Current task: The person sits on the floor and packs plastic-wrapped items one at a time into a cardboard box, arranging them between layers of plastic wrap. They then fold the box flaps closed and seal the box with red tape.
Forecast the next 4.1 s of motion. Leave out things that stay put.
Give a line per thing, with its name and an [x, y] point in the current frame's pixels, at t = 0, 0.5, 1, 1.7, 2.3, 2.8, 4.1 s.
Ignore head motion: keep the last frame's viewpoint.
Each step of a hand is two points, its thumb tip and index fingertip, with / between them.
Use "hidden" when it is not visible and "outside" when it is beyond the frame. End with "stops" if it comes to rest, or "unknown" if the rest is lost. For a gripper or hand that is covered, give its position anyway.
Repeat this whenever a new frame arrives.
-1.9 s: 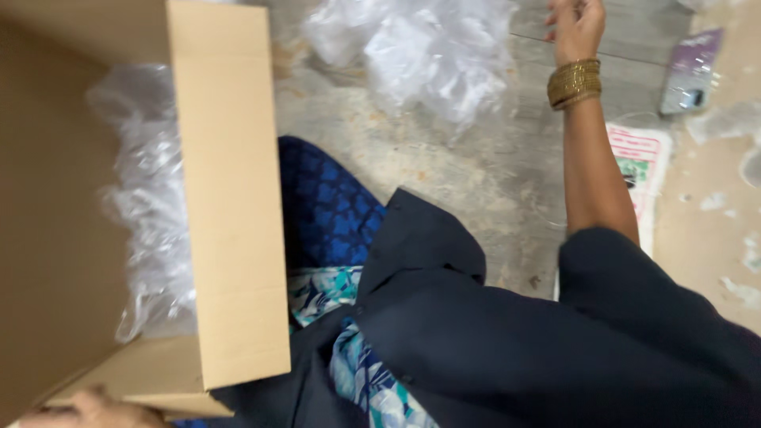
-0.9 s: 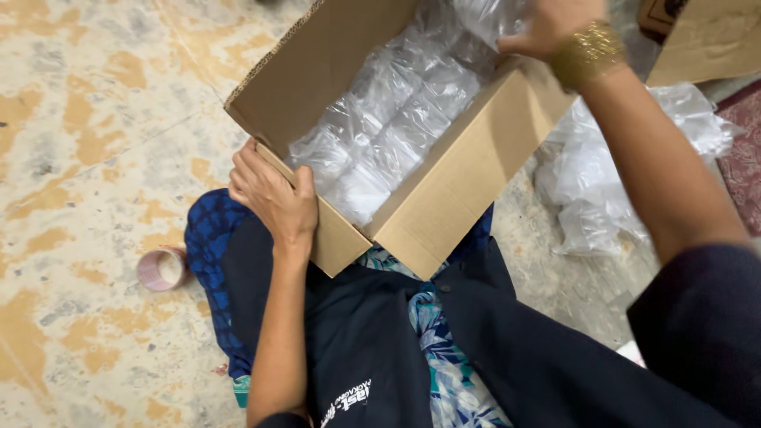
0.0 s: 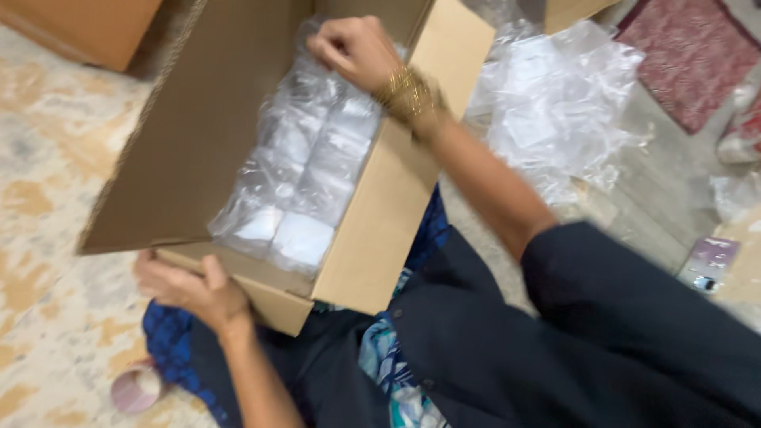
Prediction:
open cardboard box: [291, 166] [287, 156] [307, 164] stops
plastic-wrapped white item: hidden [490, 89] [522, 87] [266, 180] [232, 189] [228, 199] [241, 220]
plastic-wrapped white item: hidden hidden hidden [453, 159] [457, 149] [403, 56] hidden
left hand: [212, 254]/[150, 246] [204, 259]/[158, 249] [209, 266]/[152, 288] [232, 184]/[194, 164] [279, 220]/[279, 205] [258, 189]/[256, 156] [275, 232]/[258, 207]
right hand: [309, 41]/[321, 55] [484, 55]/[523, 19] [508, 91]/[562, 72] [450, 171]/[448, 127] [449, 173]/[468, 127] [419, 108]/[431, 36] [617, 60]/[633, 53]

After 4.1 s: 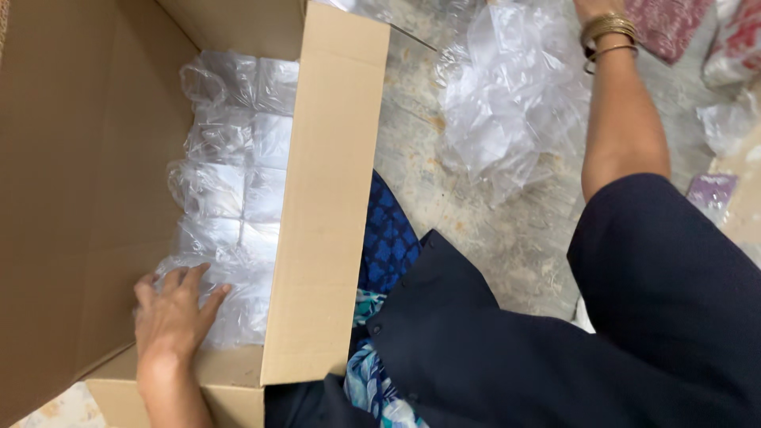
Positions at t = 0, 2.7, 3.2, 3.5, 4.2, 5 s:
plastic-wrapped white item: hidden hidden [407, 233] [419, 172] [129, 301] [76, 284]
left hand: [227, 289]/[205, 266] [224, 257]/[216, 224] [228, 263]/[218, 218] [219, 262]/[208, 223] [144, 299]/[70, 283] [147, 271]/[83, 275]
right hand: [556, 4]/outside [279, 131]/[293, 89] [259, 199]/[258, 192] [428, 181]/[418, 143] [409, 56]/[454, 22] unknown

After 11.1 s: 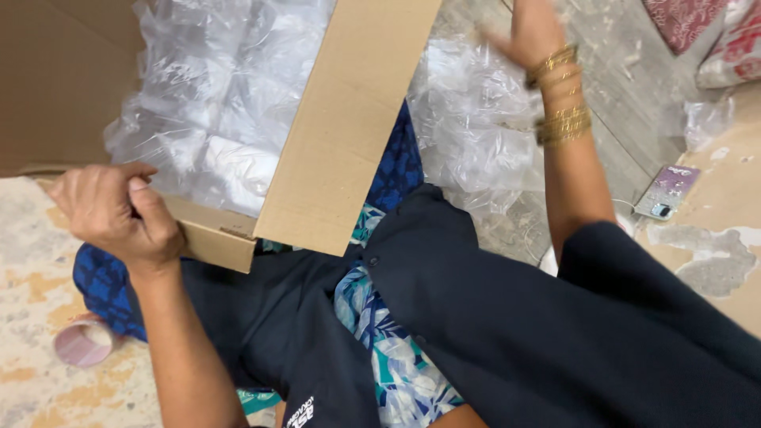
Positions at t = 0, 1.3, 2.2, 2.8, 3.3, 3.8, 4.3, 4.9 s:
open cardboard box: [214, 113] [214, 76] [214, 76] [214, 76] [214, 76] [214, 76] [214, 76] [217, 61]
plastic-wrapped white item: [476, 77] [202, 119] [200, 2] [172, 20] [183, 49] [185, 59] outside outside
left hand: [142, 185]/[151, 185] [200, 153]/[113, 110] [169, 109]/outside [170, 110]/[98, 27] [147, 117]/[112, 26] [161, 111]/[126, 30] [197, 122]/[59, 73] [192, 181]/[106, 139]

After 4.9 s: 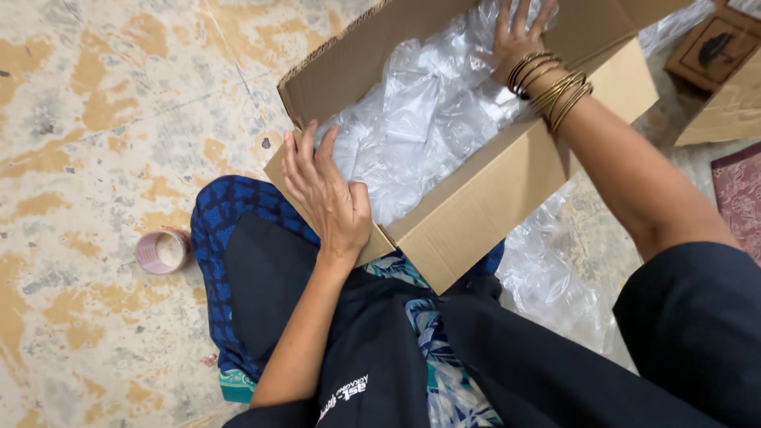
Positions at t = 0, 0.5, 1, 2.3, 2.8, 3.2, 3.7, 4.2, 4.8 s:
open cardboard box: [458, 125] [459, 129] [459, 130] [417, 151] [423, 155] [474, 154] stops
plastic-wrapped white item: hidden hidden hidden hidden [557, 185] hidden hidden hidden [393, 109]
left hand: [352, 182]/[328, 127] [358, 185]/[337, 133] [351, 181]/[334, 130] [342, 183]/[321, 136] [329, 190]/[312, 148] [406, 183]/[397, 153] [336, 216]/[318, 189] [364, 188]/[363, 171] [327, 128]/[338, 113]
right hand: [480, 79]/[501, 6] [491, 68]/[496, 7] [425, 124]/[417, 35] unknown

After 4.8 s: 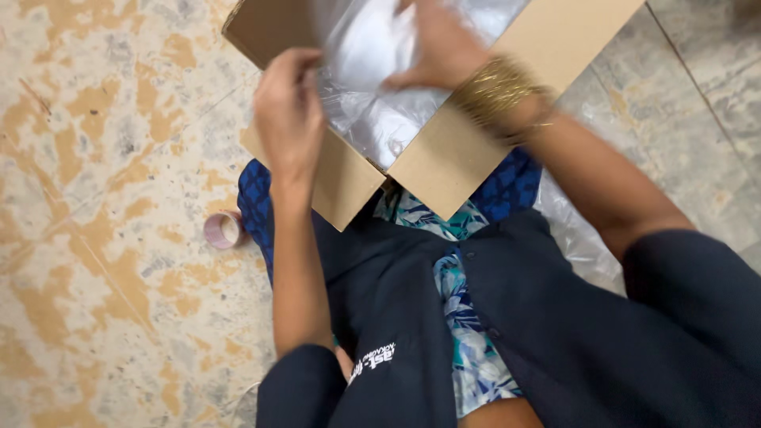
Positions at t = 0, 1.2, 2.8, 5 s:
open cardboard box: [410, 77] [378, 107] [368, 108] [386, 109]
plastic-wrapped white item: [369, 42] [310, 69] stops
plastic-wrapped white item: hidden [437, 77] [390, 102] [385, 128]
left hand: [309, 79]/[315, 61] [335, 118]/[336, 92] [331, 110]/[336, 98] [328, 123]/[335, 122]
right hand: [397, 91]/[412, 16] [434, 110]/[452, 67] [397, 68]/[392, 71] [598, 219]/[667, 176]

